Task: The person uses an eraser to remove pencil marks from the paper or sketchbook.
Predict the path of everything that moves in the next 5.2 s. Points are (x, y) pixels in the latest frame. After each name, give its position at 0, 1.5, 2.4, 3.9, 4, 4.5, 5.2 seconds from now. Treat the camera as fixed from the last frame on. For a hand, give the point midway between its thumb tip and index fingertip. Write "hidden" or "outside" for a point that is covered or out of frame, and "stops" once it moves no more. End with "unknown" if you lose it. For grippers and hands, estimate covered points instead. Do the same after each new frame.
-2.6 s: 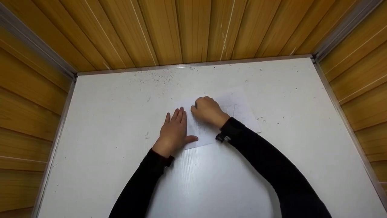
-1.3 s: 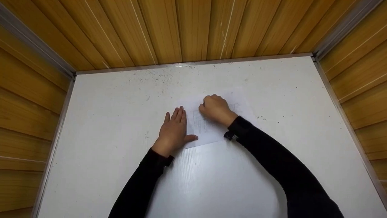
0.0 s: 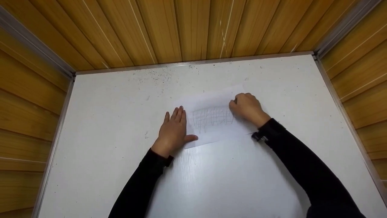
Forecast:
small dark eraser: (235, 101) (204, 104) (232, 100) (202, 106) (214, 104) (230, 102) (236, 102)
right hand: (235, 107) (208, 110) (233, 108) (207, 113) (218, 111) (231, 109) (236, 109)

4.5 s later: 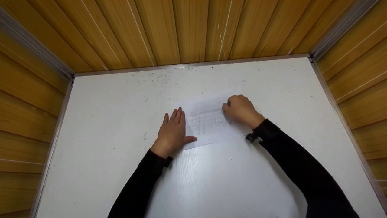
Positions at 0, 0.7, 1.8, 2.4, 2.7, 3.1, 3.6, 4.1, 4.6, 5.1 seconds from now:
small dark eraser: (229, 103) (234, 104) (240, 105) (194, 111) (227, 106) (230, 103) (209, 108) (232, 105) (205, 110) (238, 105)
right hand: (229, 111) (234, 111) (239, 110) (198, 116) (228, 112) (229, 111) (213, 115) (232, 111) (210, 116) (237, 112)

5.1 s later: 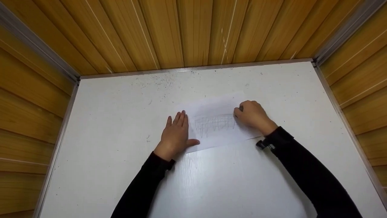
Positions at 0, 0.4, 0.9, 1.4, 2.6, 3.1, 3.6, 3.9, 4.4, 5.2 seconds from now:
small dark eraser: (241, 108) (200, 116) (247, 110) (194, 117) (201, 118) (242, 110) (240, 111) (239, 112) (206, 116) (241, 111)
right hand: (239, 115) (204, 122) (247, 115) (200, 122) (206, 123) (242, 116) unknown

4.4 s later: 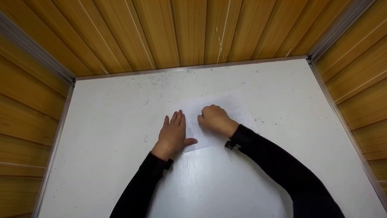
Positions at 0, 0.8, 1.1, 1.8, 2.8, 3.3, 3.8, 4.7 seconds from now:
small dark eraser: (203, 115) (238, 109) (197, 117) (239, 110) (239, 110) (192, 112) (239, 104) (218, 103)
right hand: (208, 121) (238, 116) (202, 123) (240, 116) (240, 116) (198, 117) (241, 109) (221, 110)

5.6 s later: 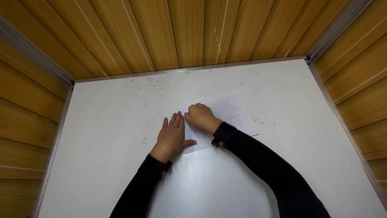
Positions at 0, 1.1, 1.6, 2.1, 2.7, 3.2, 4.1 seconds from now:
small dark eraser: (189, 113) (192, 118) (243, 109) (239, 110) (235, 111) (196, 121) (192, 122)
right hand: (194, 117) (197, 124) (243, 115) unknown

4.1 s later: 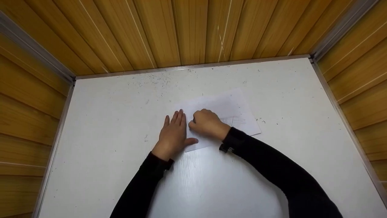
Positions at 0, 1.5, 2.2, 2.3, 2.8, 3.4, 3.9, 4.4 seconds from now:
small dark eraser: (194, 120) (243, 112) (209, 118) (227, 113) (217, 113) (236, 109) (205, 119) (237, 113)
right hand: (200, 127) (244, 119) (212, 126) (229, 122) (220, 122) (236, 118) (210, 127) (238, 123)

